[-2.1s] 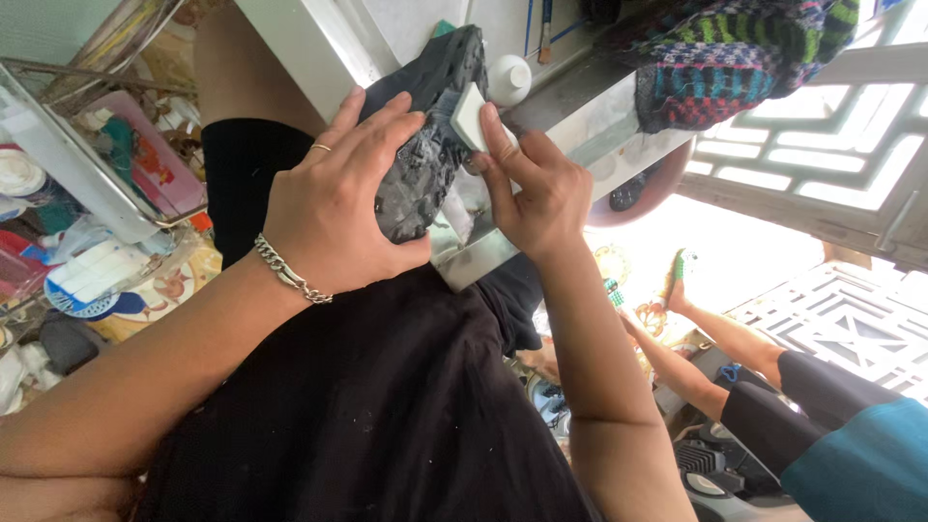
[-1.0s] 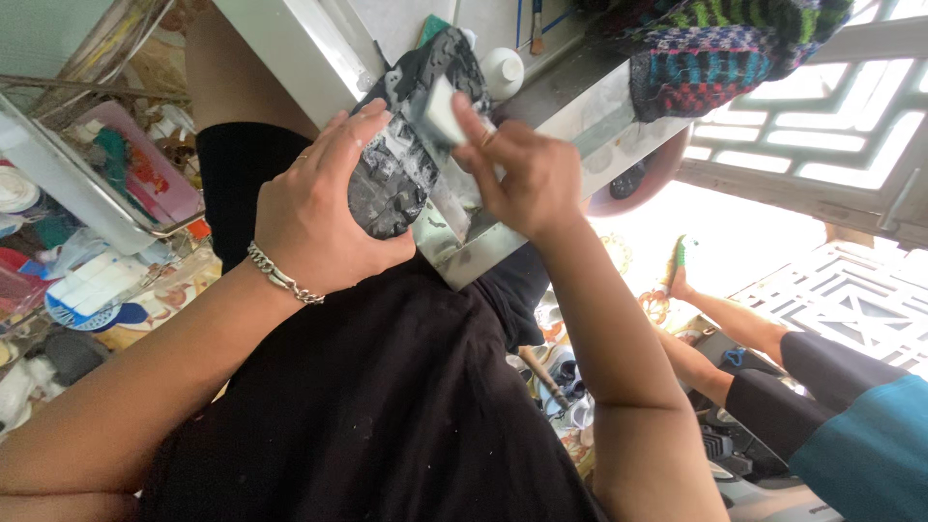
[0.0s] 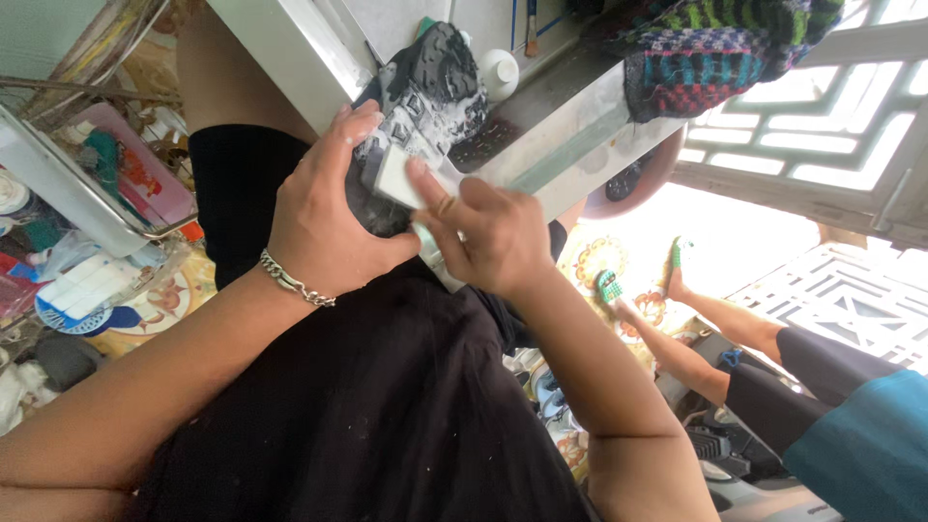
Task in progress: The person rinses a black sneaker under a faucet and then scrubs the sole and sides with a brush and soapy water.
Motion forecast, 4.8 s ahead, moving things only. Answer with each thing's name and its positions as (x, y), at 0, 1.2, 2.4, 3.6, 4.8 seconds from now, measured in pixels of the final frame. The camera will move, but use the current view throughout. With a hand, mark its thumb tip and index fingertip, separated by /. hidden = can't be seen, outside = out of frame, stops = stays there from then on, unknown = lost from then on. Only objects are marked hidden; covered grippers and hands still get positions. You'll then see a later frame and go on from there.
white scrub brush: (409, 183) (402, 214) (408, 228) (436, 158) (416, 117)
left hand: (415, 223)/(376, 116) (416, 231)/(388, 114) (421, 225)/(385, 133) (428, 216)/(376, 127) (412, 210)/(375, 138)
right hand: (430, 223)/(422, 177) (429, 243)/(417, 202) (426, 256)/(415, 215) (441, 187)/(436, 129) (426, 162)/(429, 107)

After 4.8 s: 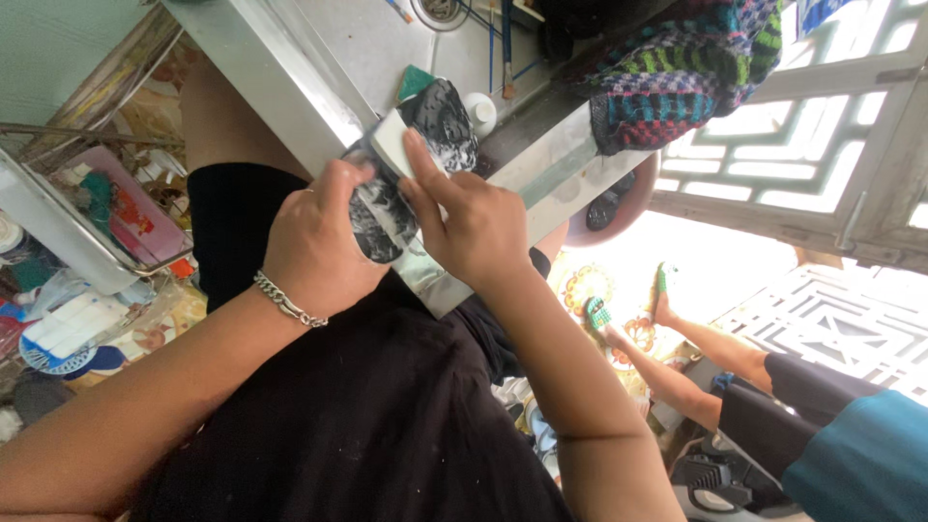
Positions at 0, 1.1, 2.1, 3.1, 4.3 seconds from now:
black sneaker: (410, 171) (404, 164) (404, 166) (260, 171) (444, 113)
white scrub brush: (400, 151) (442, 211) (445, 195) hidden (552, 75)
left hand: (400, 235)/(363, 171) (400, 224)/(356, 170) (401, 226)/(344, 171) (298, 246)/(179, 117) (460, 189)/(490, 17)
right hand: (412, 191)/(412, 141) (442, 237)/(441, 183) (450, 226)/(453, 179) (415, 153)/(413, 152) (535, 136)/(566, 56)

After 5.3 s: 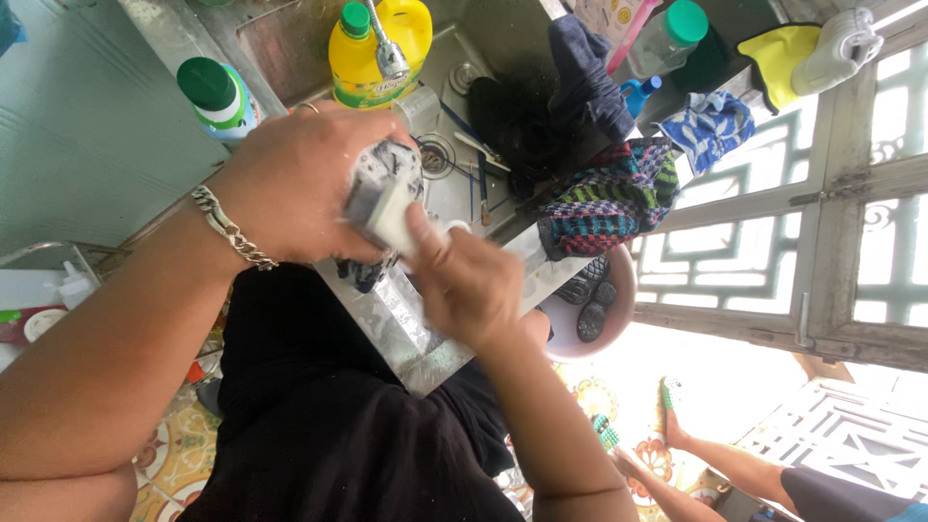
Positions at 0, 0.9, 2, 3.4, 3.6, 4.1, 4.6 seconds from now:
black sneaker: (377, 203) (371, 213) (318, 211) (259, 295) (258, 291) (251, 292) (229, 299)
white scrub brush: (397, 223) (421, 189) (378, 230) (333, 262) (366, 229) (376, 229) (350, 261)
left hand: (391, 252)/(396, 151) (386, 260)/(391, 144) (339, 263)/(306, 155) (278, 340)/(196, 276) (278, 339)/(196, 276) (277, 349)/(174, 281) (245, 353)/(141, 295)
right hand: (412, 255)/(414, 208) (425, 230)/(416, 179) (383, 268)/(381, 223) (357, 286)/(356, 243) (372, 259)/(370, 226) (373, 265)/(373, 240) (370, 292)/(374, 263)

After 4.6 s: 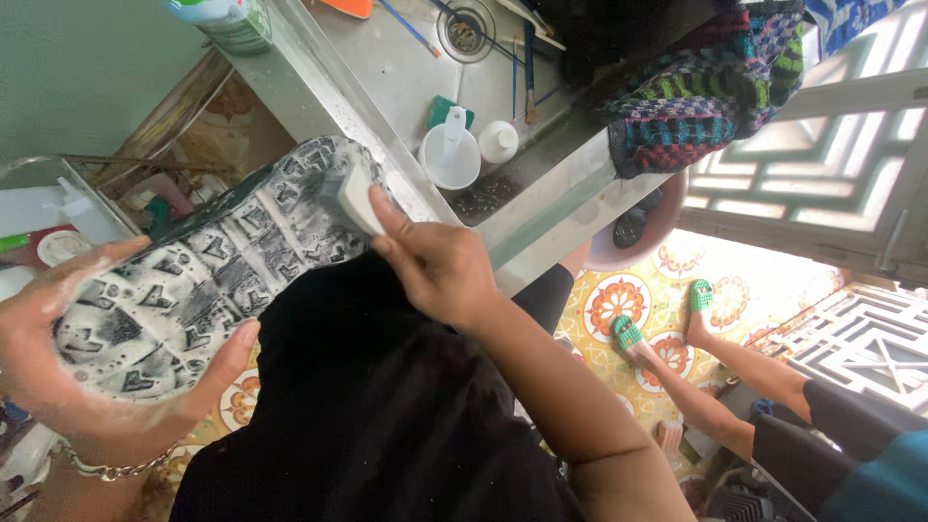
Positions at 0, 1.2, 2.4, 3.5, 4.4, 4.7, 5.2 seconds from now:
black sneaker: (218, 267) (222, 272) (232, 269) (242, 267) (238, 271) stops
white scrub brush: (362, 206) (352, 216) (374, 235) (348, 254) (353, 256) (353, 260) (398, 216)
left hand: (247, 326)/(100, 275) (223, 345)/(103, 307) (242, 344)/(107, 306) (265, 337)/(127, 298) (271, 338)/(127, 293) (267, 337)/(125, 285) (256, 345)/(118, 304)
right hand: (388, 243)/(391, 208) (385, 247)/(379, 212) (394, 271)/(387, 222) (380, 293)/(370, 237) (384, 291)/(368, 240) (394, 294)/(372, 249) (404, 252)/(385, 198)

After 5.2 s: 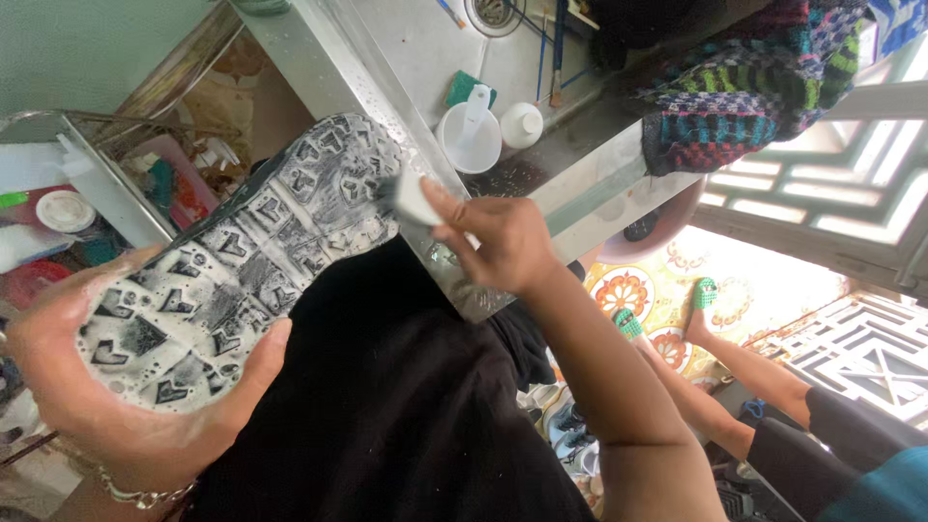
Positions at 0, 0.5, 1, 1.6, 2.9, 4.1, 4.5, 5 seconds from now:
white scrub brush: (419, 204) (357, 248) (433, 176) (418, 151) (383, 148) (341, 173) (293, 247) (341, 168)
left hand: (265, 336)/(119, 290) (258, 329)/(97, 287) (253, 333)/(99, 292) (252, 336)/(112, 286) (270, 340)/(127, 292) (273, 326)/(123, 283) (276, 322)/(125, 278) (279, 322)/(122, 274)
right hand: (422, 242)/(408, 184) (402, 275)/(386, 228) (430, 209)/(426, 158) (418, 188)/(419, 182) (389, 194)/(380, 127) (371, 221)/(352, 152) (349, 285)/(321, 222) (364, 216)/(344, 147)

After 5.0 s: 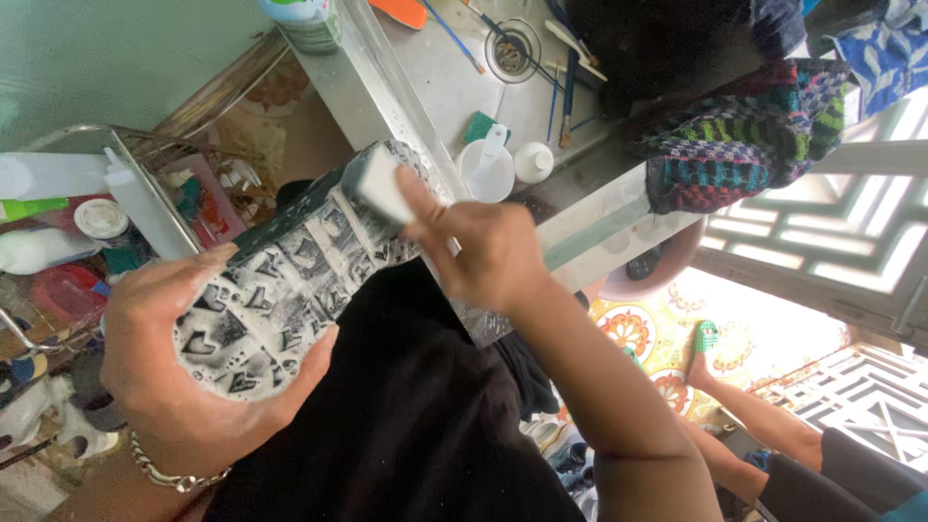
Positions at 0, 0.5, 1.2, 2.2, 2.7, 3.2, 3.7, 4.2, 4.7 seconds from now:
black sneaker: (299, 270) (295, 271) (291, 262) (544, 56) (533, 42) (515, 46) (482, 59) (467, 82) (466, 79)
white scrub brush: (389, 190) (362, 232) (446, 164) (654, 89) (636, 63) (614, 51) (565, 32) (529, 40) (529, 24)
left hand: (325, 323)/(209, 268) (320, 329)/(203, 266) (318, 316)/(198, 250) outside unknown
right hand: (403, 234)/(394, 172) (378, 272)/(363, 213) (447, 207)/(449, 169) (617, 50)/(623, 60) (595, 30)/(607, 47) (564, 23)/(583, 41) (505, 43)/(516, 37) (489, 59)/(492, 67) (479, 64)/(498, 66)

